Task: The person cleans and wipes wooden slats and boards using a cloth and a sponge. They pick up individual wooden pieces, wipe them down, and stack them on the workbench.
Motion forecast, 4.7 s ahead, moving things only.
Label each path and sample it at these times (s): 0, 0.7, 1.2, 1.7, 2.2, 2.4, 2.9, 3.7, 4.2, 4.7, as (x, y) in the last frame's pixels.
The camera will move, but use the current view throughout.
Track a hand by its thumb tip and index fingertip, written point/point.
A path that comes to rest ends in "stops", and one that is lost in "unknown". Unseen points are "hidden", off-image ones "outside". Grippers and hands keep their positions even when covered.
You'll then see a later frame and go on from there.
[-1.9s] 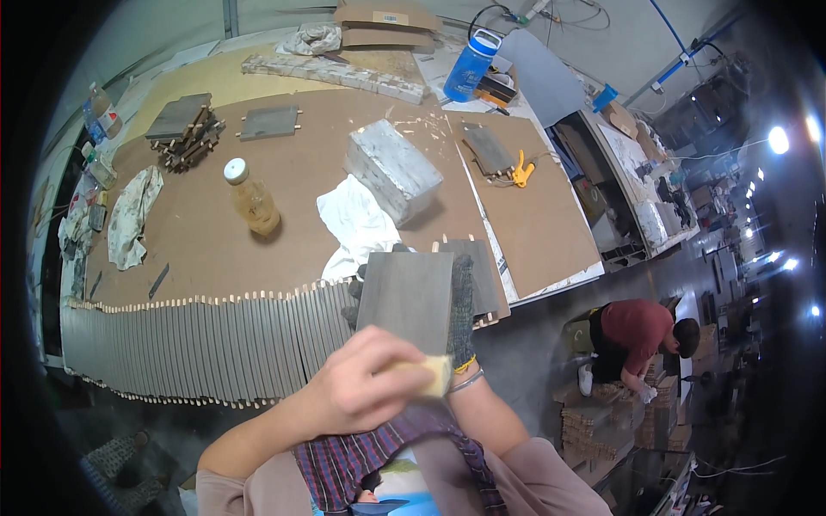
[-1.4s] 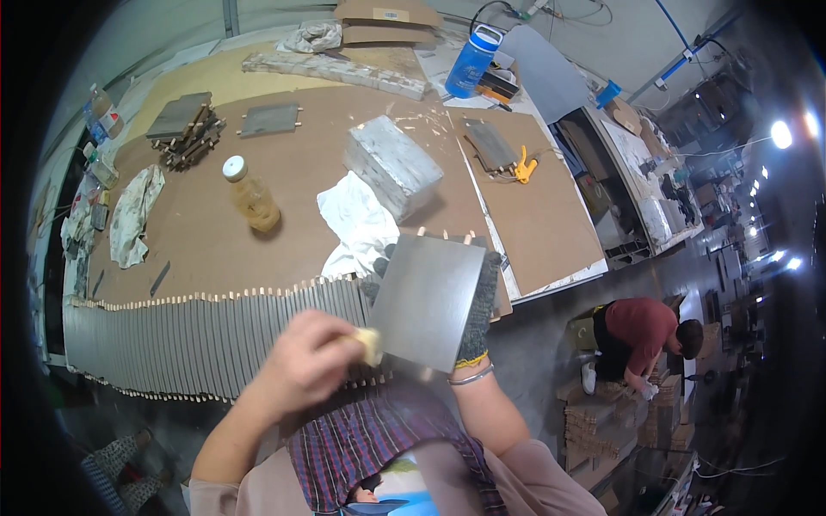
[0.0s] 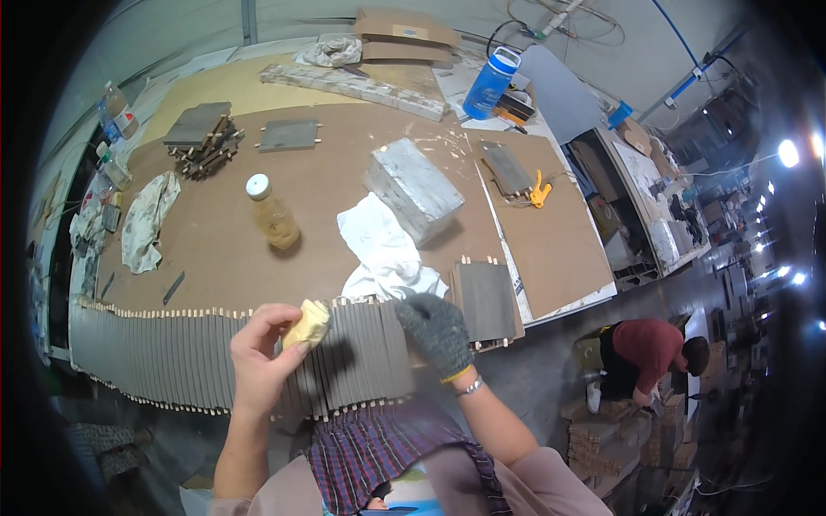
yellow sponge: (307, 325) (345, 346) (376, 346) (381, 348) (393, 348) (412, 344) (410, 347) (423, 375) hidden hidden
gray wooden boards with dowels: (399, 348) (411, 346) (402, 347) (406, 345) (397, 358) (412, 356) (452, 348) (448, 321) (464, 328) (452, 320)
left hand: (302, 346)/(296, 318) (330, 351)/(336, 328) (358, 350)/(371, 326) (366, 352)/(374, 329) (378, 354)/(388, 331) (397, 353)/(406, 330) (387, 359)/(404, 327) (394, 383)/(421, 373) (321, 348)/(320, 319) (395, 311)/(399, 289)
right hand: (399, 310)/(409, 304) (423, 353)/(417, 339) (393, 355)/(400, 344) (404, 345)/(410, 324) (402, 348)/(397, 314) (427, 347)/(419, 328) (486, 386)/(455, 361) (469, 308)/(433, 281) (489, 324)/(437, 286) (444, 341)/(412, 299)

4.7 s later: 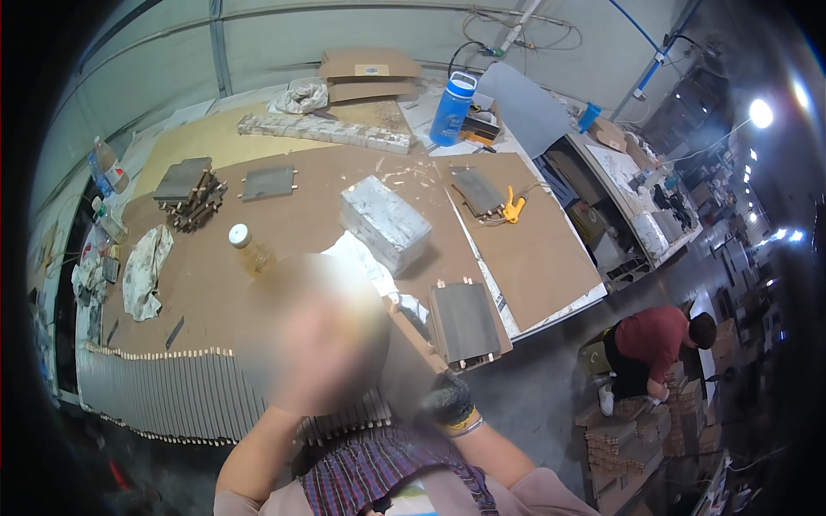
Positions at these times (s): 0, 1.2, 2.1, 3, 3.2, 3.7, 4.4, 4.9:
yellow sponge: hidden (393, 378) (381, 352) (408, 346) (432, 330) (433, 337) (424, 343) (316, 414)
white cloth: (365, 264) (365, 264) (365, 264) (365, 264) (365, 264) (365, 264) (365, 264) (352, 278)
gray wooden boards with dowels: (413, 338) (408, 368) (418, 367) (465, 324) (463, 325) (454, 330) (480, 321) (480, 321)
left hand: (364, 335)/(363, 315) (390, 395)/(388, 366) (368, 374)/(373, 342) (399, 351)/(413, 336) (427, 333)/(435, 320) (428, 336)/(435, 325) (419, 351)/(420, 328) (307, 431)/(305, 396)
right hand: (418, 361)/(387, 325) (429, 345)/(395, 332) (445, 339)/(399, 321) (491, 309)/(507, 297) (492, 326)/(483, 313) (482, 336)/(469, 319) (499, 312)/(501, 295) (362, 294)/(362, 281)

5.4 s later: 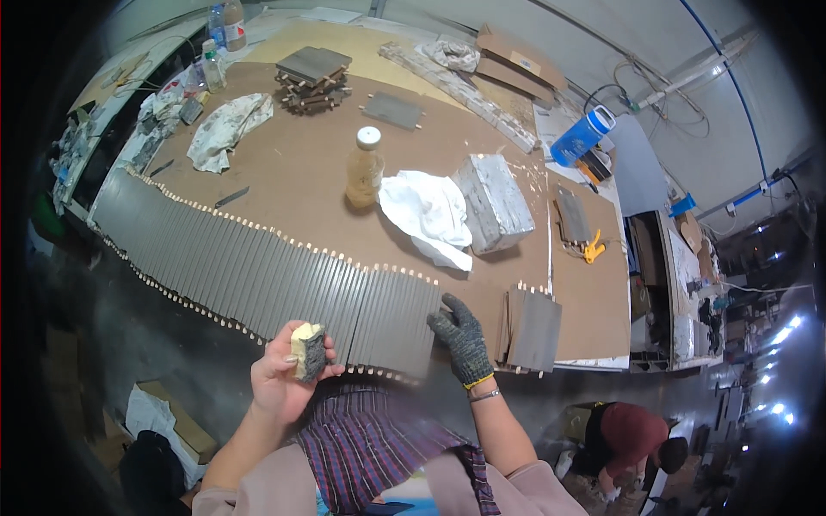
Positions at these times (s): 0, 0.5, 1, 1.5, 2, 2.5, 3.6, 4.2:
yellow sponge: (308, 351) (344, 342) (343, 308) (345, 316) (400, 338) (405, 345) (406, 260) (414, 341)
gray wooden boards with dowels: (413, 328) (466, 339) (409, 315) (421, 289) (455, 295) (462, 302) (475, 344) (472, 334)
left hand: (288, 359)/(307, 328) (325, 349)/(352, 323) (329, 314)/(361, 286) (334, 341)/(342, 294) (371, 349)/(398, 324) (372, 350)/(404, 327) (406, 271)/(410, 244) (393, 351)/(422, 321)
right hand: (432, 318)/(441, 299) (489, 344)/(486, 336) (466, 295)/(425, 276) (483, 265)/(418, 240) (504, 277)/(453, 247) (523, 287)/(458, 253) (492, 352)/(471, 300) (494, 327)/(469, 298)

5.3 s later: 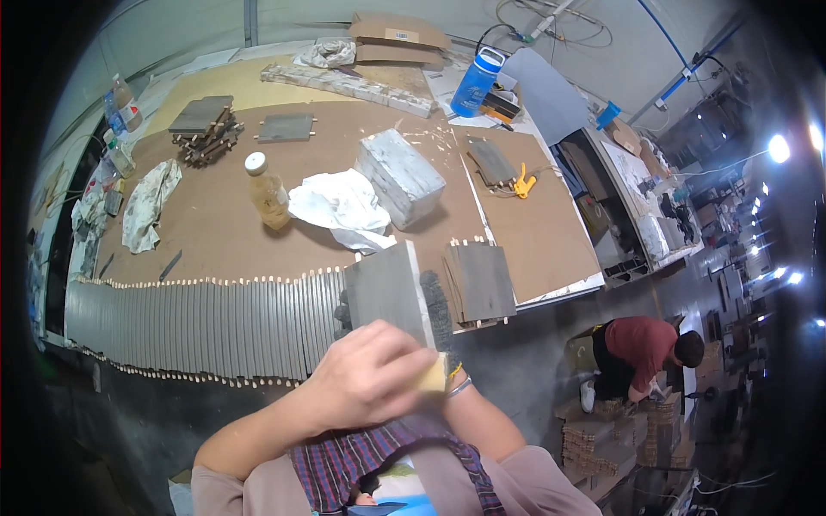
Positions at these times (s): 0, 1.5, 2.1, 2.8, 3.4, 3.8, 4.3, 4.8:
yellow sponge: (431, 373) (352, 291) (322, 322) (345, 332) (354, 336) (355, 319) (482, 272) (496, 246)
gray wooden boards with dowels: (388, 299) (410, 331) (482, 281) stops
gray wooden boards with dowels: hidden hidden (360, 314) (369, 317) (388, 323) (459, 339) (499, 333) (484, 334)
left hand: (408, 376)/(422, 342) (338, 312)/(344, 275) (317, 340)/(313, 303) (337, 348)/(343, 318) (347, 345)/(354, 317) (349, 326)/(362, 302) (476, 286)/(485, 260) (488, 258)/(503, 239)
right hand: (386, 329)/(370, 307) (425, 332)/(394, 290) (472, 270)/(507, 245) (367, 314)/(364, 294) (394, 330)/(387, 319) (477, 374)/(475, 336) (506, 345)/(498, 320) (501, 341)/(491, 326)

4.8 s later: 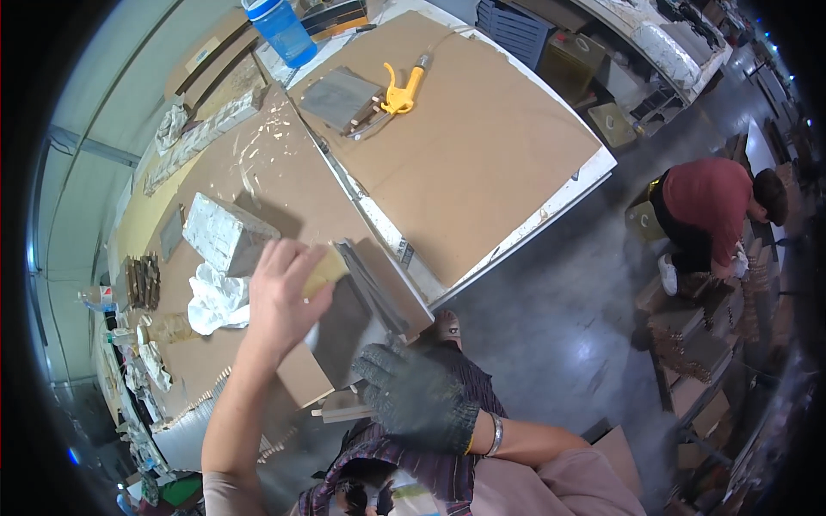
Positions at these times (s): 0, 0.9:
yellow sponge: (324, 271) (365, 327)
left hand: (326, 292)/(327, 255) (347, 334)/(358, 297)

